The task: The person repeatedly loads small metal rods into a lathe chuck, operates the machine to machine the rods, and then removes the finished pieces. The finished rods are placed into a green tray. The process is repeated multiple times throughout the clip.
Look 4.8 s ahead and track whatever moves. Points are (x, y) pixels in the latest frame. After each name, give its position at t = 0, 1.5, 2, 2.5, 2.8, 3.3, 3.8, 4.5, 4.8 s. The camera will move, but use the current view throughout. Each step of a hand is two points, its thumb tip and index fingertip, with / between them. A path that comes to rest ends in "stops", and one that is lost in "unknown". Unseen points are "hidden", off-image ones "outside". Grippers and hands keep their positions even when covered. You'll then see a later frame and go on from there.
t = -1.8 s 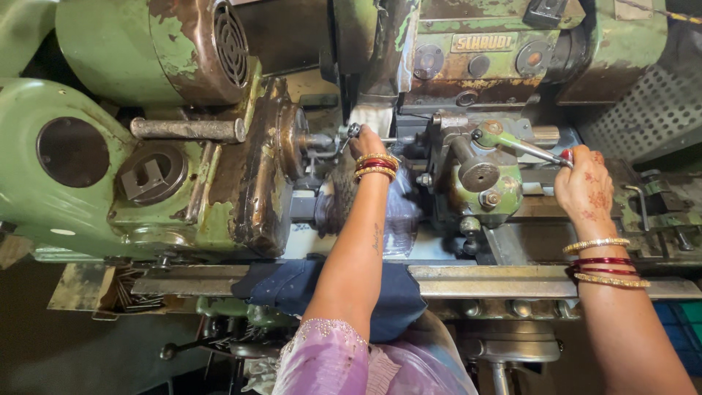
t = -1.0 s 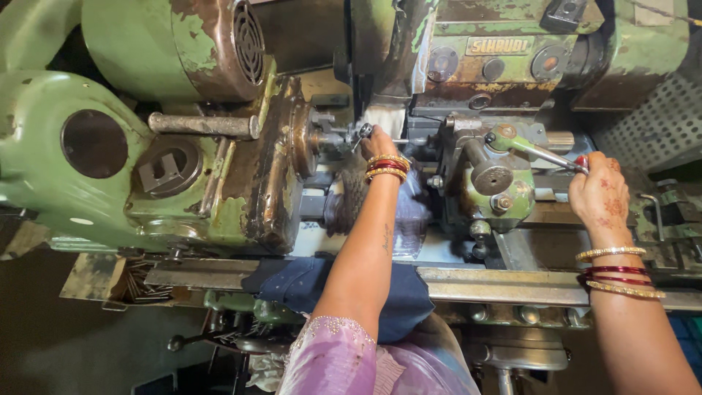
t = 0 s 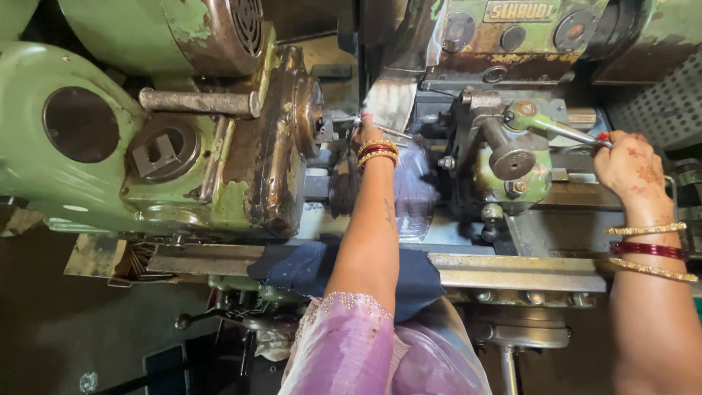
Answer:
ring-shaped metal drive dog: hidden hidden hidden hidden (205, 354) (222, 386) (245, 344) (321, 292) (319, 298)
thin steel rod: (384, 138) (390, 136) (292, 198) (160, 281) (210, 350) (226, 384) outside outside outside
thin steel rod: (384, 129) (387, 119) (382, 113) (382, 113) (382, 113) hidden hidden hidden hidden
left hand: (365, 106)/(375, 120) (365, 95)/(374, 104) (423, 130)/(416, 128) (162, 274)/(164, 275) (222, 342)/(204, 341) (232, 380)/(217, 375) (265, 370)/(263, 366) outside outside
right hand: (606, 147)/(608, 137) (626, 172)/(617, 141) (586, 292)/(590, 280) (445, 320)/(438, 306) (278, 329)/(274, 329) (255, 362)/(247, 369) (277, 324)/(281, 325) (354, 286)/(351, 293) (349, 291)/(353, 298)

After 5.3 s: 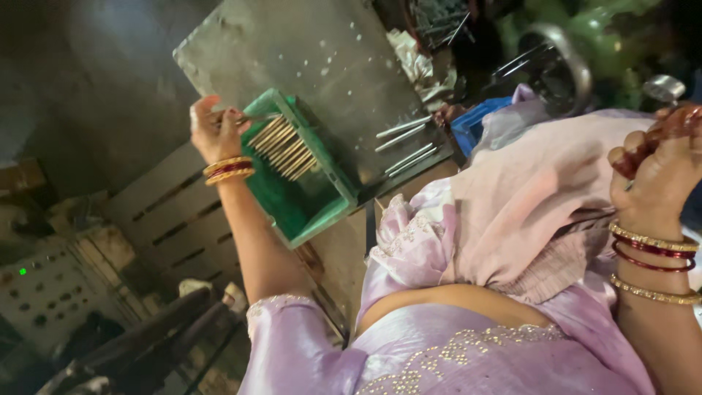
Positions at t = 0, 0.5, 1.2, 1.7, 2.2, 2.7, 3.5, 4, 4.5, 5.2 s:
small metal socket key: hidden (621, 134) (592, 107) (586, 121) (579, 135) outside outside hidden hidden hidden
ring-shaped metal drive dog: (662, 88) (669, 74) (647, 62) (651, 104) (644, 162) (473, 60) outside outside outside outside
thin steel rod: (250, 118) (338, 58) (583, 121) hidden hidden hidden outside outside outside outside
left hand: (233, 111)/(220, 98) outside (603, 76)/(616, 46) (639, 103)/(640, 71) (618, 121)/(581, 115) (500, 30)/(462, 50) outside outside outside outside
right hand: (676, 116)/(666, 129) (648, 97)/(638, 106) (611, 87)/(601, 88) (608, 95)/(602, 102) (604, 119)/(574, 142) outside outside outside outside outside

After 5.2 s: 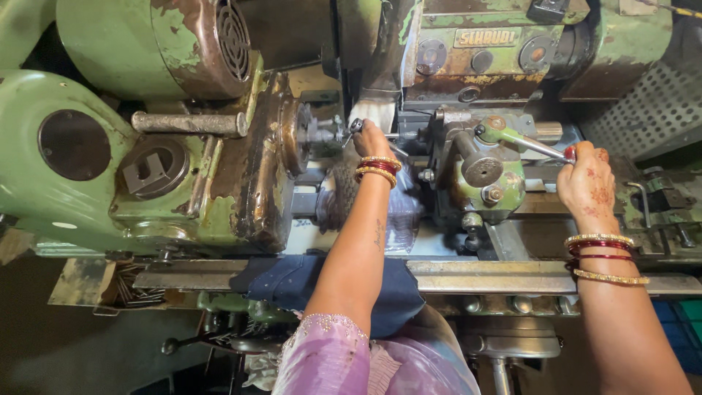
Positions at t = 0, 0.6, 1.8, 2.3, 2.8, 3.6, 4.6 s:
ring-shaped metal drive dog: (356, 126) (361, 124) (340, 136) (340, 134) (340, 133) (340, 133) hidden
ring-shaped metal drive dog: (340, 135) (340, 135) hidden hidden hidden hidden outside
thin steel rod: (377, 135) (375, 135) (370, 150) (369, 149) hidden hidden (209, 393)
thin steel rod: (383, 143) (382, 143) (368, 137) (371, 136) (368, 133) (368, 133) hidden
left hand: (363, 119)/(364, 128) (368, 111)/(372, 119) (342, 117)/(352, 122) (344, 118)/(351, 122) (399, 155)/(384, 151) (157, 330)/(173, 336) (215, 389)/(210, 384)
right hand: (570, 166)/(572, 154) (570, 160)/(566, 150) (564, 170)/(567, 164) (564, 181)/(565, 161) (676, 305)/(693, 288) (421, 347)/(402, 337) (249, 382)/(232, 376)

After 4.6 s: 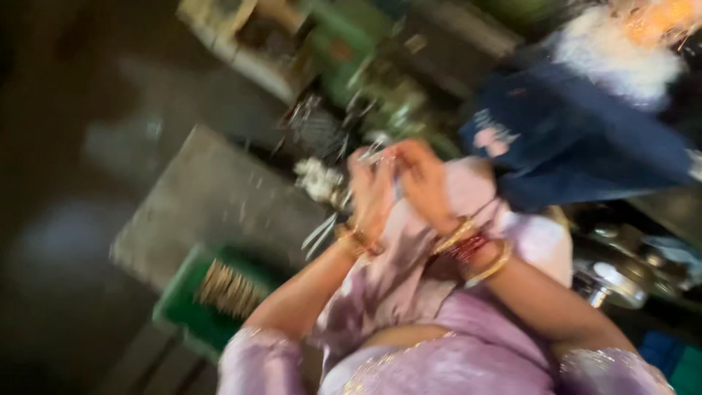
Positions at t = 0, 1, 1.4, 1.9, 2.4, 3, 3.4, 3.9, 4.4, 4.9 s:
small metal socket key: hidden hidden hidden hidden (444, 182) hidden hidden hidden (603, 237) (601, 242)
ring-shaped metal drive dog: (375, 151) (433, 154) (431, 159) (424, 162) (423, 144) (403, 141) (413, 145) (406, 159) (404, 153) (402, 146)
thin steel rod: (373, 157) (322, 233) (322, 233) (322, 233) hidden hidden hidden hidden hidden hidden
thin steel rod: hidden hidden hidden (254, 324) (332, 198) hidden hidden hidden hidden (403, 149)
left hand: (381, 156)/(368, 152) (210, 260)/(205, 252) (249, 296)/(251, 295) (262, 314)/(258, 311) (340, 186)/(339, 166) (411, 149)/(408, 131) (431, 149)/(421, 139) (427, 151)/(406, 147) (364, 130)/(349, 138) (432, 140)/(406, 144)
right hand: (406, 169)/(397, 155) (456, 164)/(457, 168) (459, 168)/(460, 171) (450, 167)/(450, 172) (437, 158)/(435, 164) (432, 146)/(428, 144) (425, 149)/(420, 158) (463, 169)/(455, 180) (599, 235)/(592, 232) (597, 242)/(592, 234)

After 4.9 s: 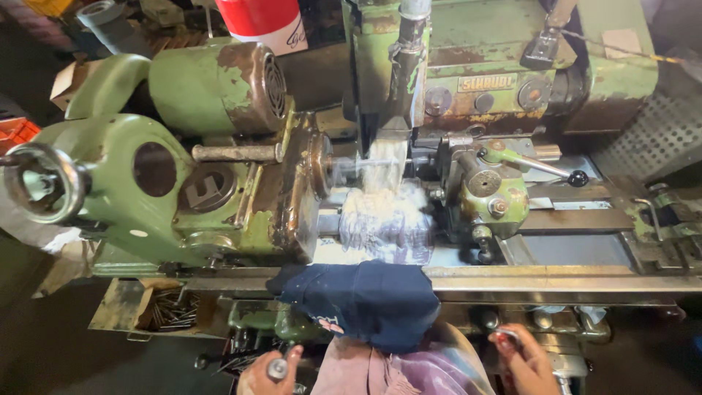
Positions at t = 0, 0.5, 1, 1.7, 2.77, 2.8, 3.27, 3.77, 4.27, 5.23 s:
small metal socket key: (506, 335) (596, 142) hidden hidden hidden hidden (580, 175) (580, 177) hidden hidden
ring-shaped metal drive dog: (278, 369) (373, 143) (374, 161) (381, 156) (380, 155) (380, 155) (383, 154) (364, 171) (364, 167) (356, 168)
thin steel rod: (378, 161) (378, 161) (378, 161) (378, 161) (378, 161) (378, 161) (391, 159) (385, 182) (389, 179) hidden
thin steel rod: (278, 372) (394, 167) (396, 177) (402, 170) (403, 170) (403, 170) (403, 169) (388, 178) (388, 173) (385, 167)
left hand: (301, 345)/(280, 363) (383, 126)/(389, 135) (381, 155)/(386, 159) (387, 148)/(382, 159) (386, 147)/(383, 157) (385, 147)/(383, 157) (385, 141)/(388, 151) (368, 158)/(376, 171) (365, 154)/(376, 162) (416, 178)/(402, 180)
right hand: (501, 338)/(495, 331) (595, 144)/(597, 143) (575, 186)/(573, 174) (580, 186)/(581, 176) (582, 186)/(580, 176) (581, 186)/(580, 177) (583, 182)/(574, 180) (585, 179)/(585, 169) (587, 180)/(586, 169) outside

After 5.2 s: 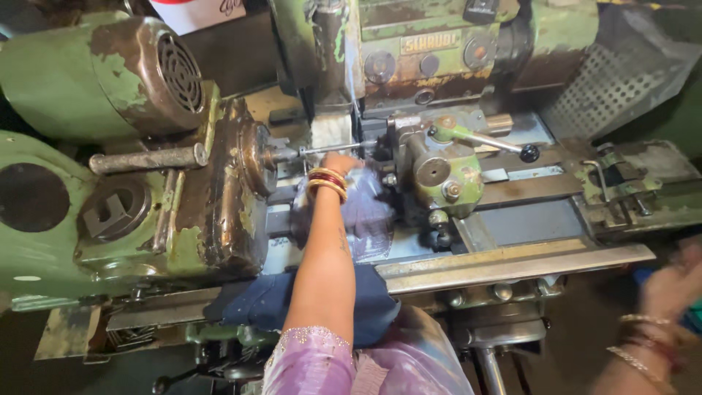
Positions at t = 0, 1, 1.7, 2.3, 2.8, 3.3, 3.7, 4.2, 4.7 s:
small metal socket key: hidden (240, 376) (275, 361) (303, 349) hidden hidden hidden (307, 361) (299, 373)
ring-shaped metal drive dog: hidden outside (233, 390) (274, 359) (290, 343) (286, 351) (282, 356) (276, 372) (248, 364)
left hand: (368, 157)/(354, 160) outside outside outside outside outside outside outside outside
right hand: (678, 248)/(684, 231) (232, 385)/(233, 384) outside (302, 345)/(305, 348) (317, 332)/(322, 330) (314, 335)/(319, 335) (310, 341)/(315, 340) (305, 351)/(306, 353) (280, 353)/(283, 363)

